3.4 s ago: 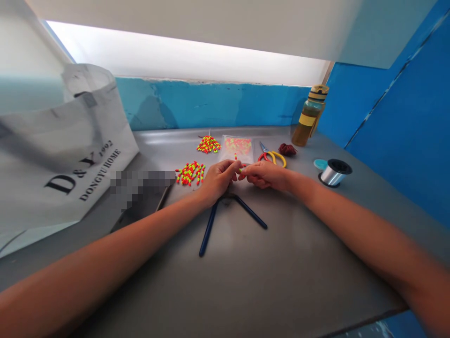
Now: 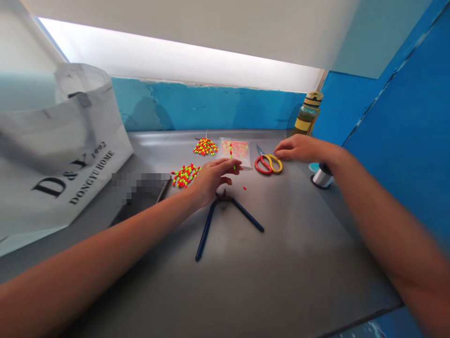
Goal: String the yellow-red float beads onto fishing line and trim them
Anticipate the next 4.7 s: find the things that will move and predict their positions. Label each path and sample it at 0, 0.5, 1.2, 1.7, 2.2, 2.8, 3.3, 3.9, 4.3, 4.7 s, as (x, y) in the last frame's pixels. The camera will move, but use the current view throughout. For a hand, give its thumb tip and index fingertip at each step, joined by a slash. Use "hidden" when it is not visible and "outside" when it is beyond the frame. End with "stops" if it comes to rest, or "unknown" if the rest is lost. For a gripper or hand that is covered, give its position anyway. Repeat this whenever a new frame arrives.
short stick of yellow-red float beads: (231, 152) (229, 153) (227, 156) (226, 159) (232, 160) (233, 162) (230, 162) (224, 158) stops
fishing line strung with yellow-red beads: (245, 188) (245, 188) (245, 188) (245, 188) (245, 188) (245, 188) (245, 188) (256, 190) (255, 194) (258, 200)
left hand: (236, 163)/(240, 167) (235, 166)/(238, 170) (235, 166)/(236, 172) (237, 167)/(237, 172) (238, 167)/(239, 179) (239, 170)/(241, 178) (236, 169)/(239, 176) (231, 165)/(232, 174) stops
right hand: (274, 158)/(276, 160) (239, 194)/(242, 197) (251, 212)/(248, 212) (242, 190)/(247, 205) (234, 176)/(237, 184) (236, 179)/(243, 187) (239, 183)/(245, 190) (246, 199)/(247, 204) (250, 206)/(254, 211) (254, 210)/(259, 213)

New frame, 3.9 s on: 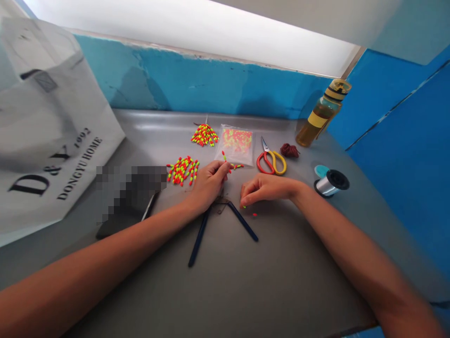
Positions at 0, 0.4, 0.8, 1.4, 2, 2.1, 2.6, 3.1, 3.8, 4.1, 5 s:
short stick of yellow-red float beads: (224, 157) (225, 157) (226, 157) (233, 162) (229, 161) (229, 161) (221, 155) (222, 155) (234, 162) (235, 167) (229, 157)
left hand: (231, 166)/(232, 174) (231, 166)/(232, 174) (233, 167)/(231, 175) (238, 171)/(238, 176) (236, 168)/(233, 176) (236, 168)/(233, 176) (232, 162)/(230, 171) (231, 161)/(230, 171) (238, 171)/(240, 178) (239, 172)/(240, 177) (235, 165)/(233, 171)
right hand: (243, 207)/(244, 210) (247, 216)/(251, 220) (250, 221)/(256, 222) (235, 176)/(239, 185) (234, 187)/(249, 195) (235, 187)/(246, 195) (238, 201)/(244, 206) (247, 213)/(252, 215) (236, 178)/(236, 183) (236, 179)/(238, 185) (241, 205)/(240, 207)

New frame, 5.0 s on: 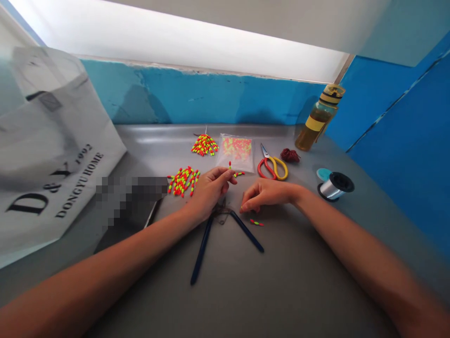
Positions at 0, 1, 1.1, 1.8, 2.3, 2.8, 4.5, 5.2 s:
short stick of yellow-red float beads: (230, 164) (238, 173) (238, 175) (244, 175) (244, 175) (244, 174) hidden hidden
left hand: (236, 171)/(234, 178) (245, 181)/(240, 187) (246, 183)/(242, 188) (247, 182)/(243, 190) (246, 182)/(242, 191) (247, 182)/(243, 191) (254, 209)/(246, 218) (251, 201)/(237, 209)
right hand: (244, 213)/(244, 215) (238, 179)/(238, 184) (240, 180)/(238, 180) (243, 179)/(245, 179) (244, 177)/(244, 178) (245, 178)/(244, 177) (246, 170)/(247, 169) (245, 172)/(246, 173)

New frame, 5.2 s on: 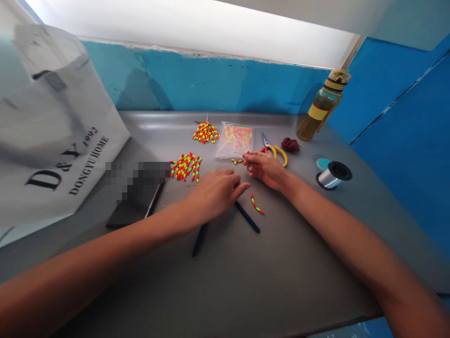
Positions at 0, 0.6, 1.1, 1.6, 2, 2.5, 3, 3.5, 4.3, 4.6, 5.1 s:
left hand: (249, 187)/(236, 194) (229, 168)/(230, 167) (236, 172)/(249, 158) (234, 179)/(245, 171) (234, 175)/(243, 176) (228, 178)/(242, 173) (227, 177)/(241, 172) (221, 168)/(236, 163) (224, 168)/(239, 164) (223, 167)/(237, 163) (221, 165)/(234, 165)
right hand: (244, 159)/(245, 160) (248, 157)/(246, 159) (242, 165)/(245, 170) (241, 169)/(242, 176) (240, 173)/(240, 176) (240, 174)/(238, 178) (241, 176)/(239, 180) (242, 176)/(242, 182) (243, 186)/(243, 192) (245, 189)/(244, 193) (246, 191)/(246, 195)

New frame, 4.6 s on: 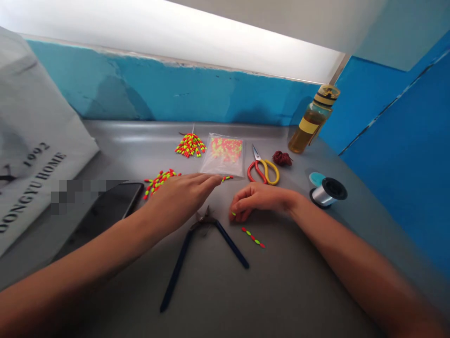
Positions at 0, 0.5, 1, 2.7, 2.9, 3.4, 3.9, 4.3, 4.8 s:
fishing line strung with yellow-red beads: (253, 238) (252, 239) (258, 239) (254, 237) (250, 235) (245, 232) stops
left hand: (206, 190)/(223, 183) (204, 187)/(220, 184) (208, 189)/(225, 184) (216, 186)/(219, 187) (223, 186)/(224, 186) (228, 189)/(219, 180) (229, 196)/(229, 195) (231, 197)/(227, 200) (235, 208)/(232, 209)
right hand: (232, 215)/(230, 219) (233, 217)/(232, 222) (238, 218)/(238, 223) (242, 231)/(243, 234) (239, 233)/(239, 234) (234, 169)/(236, 177) (229, 181)/(230, 187) (233, 174)/(234, 181) (238, 166)/(241, 175)

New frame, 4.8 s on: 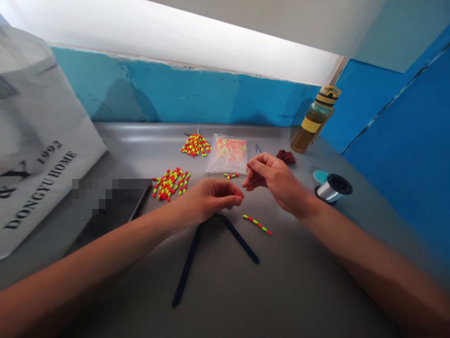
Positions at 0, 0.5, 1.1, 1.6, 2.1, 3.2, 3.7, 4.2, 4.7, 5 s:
left hand: (246, 201)/(242, 203) (246, 206)/(241, 208) (245, 209)/(241, 213) (243, 213)/(240, 216) (246, 218)/(243, 215) (230, 170)/(231, 171) (241, 187)/(239, 190) (240, 187)/(233, 195) (238, 185)/(232, 191) (235, 182)/(231, 186)
right hand: (248, 161)/(251, 169) (260, 153)/(261, 160) (263, 152)/(264, 156) (265, 152)/(266, 156) (261, 151)/(262, 157) (242, 170)/(243, 180) (237, 195)/(240, 203) (236, 196)/(239, 204) (241, 174)/(248, 183) (244, 170)/(247, 178)

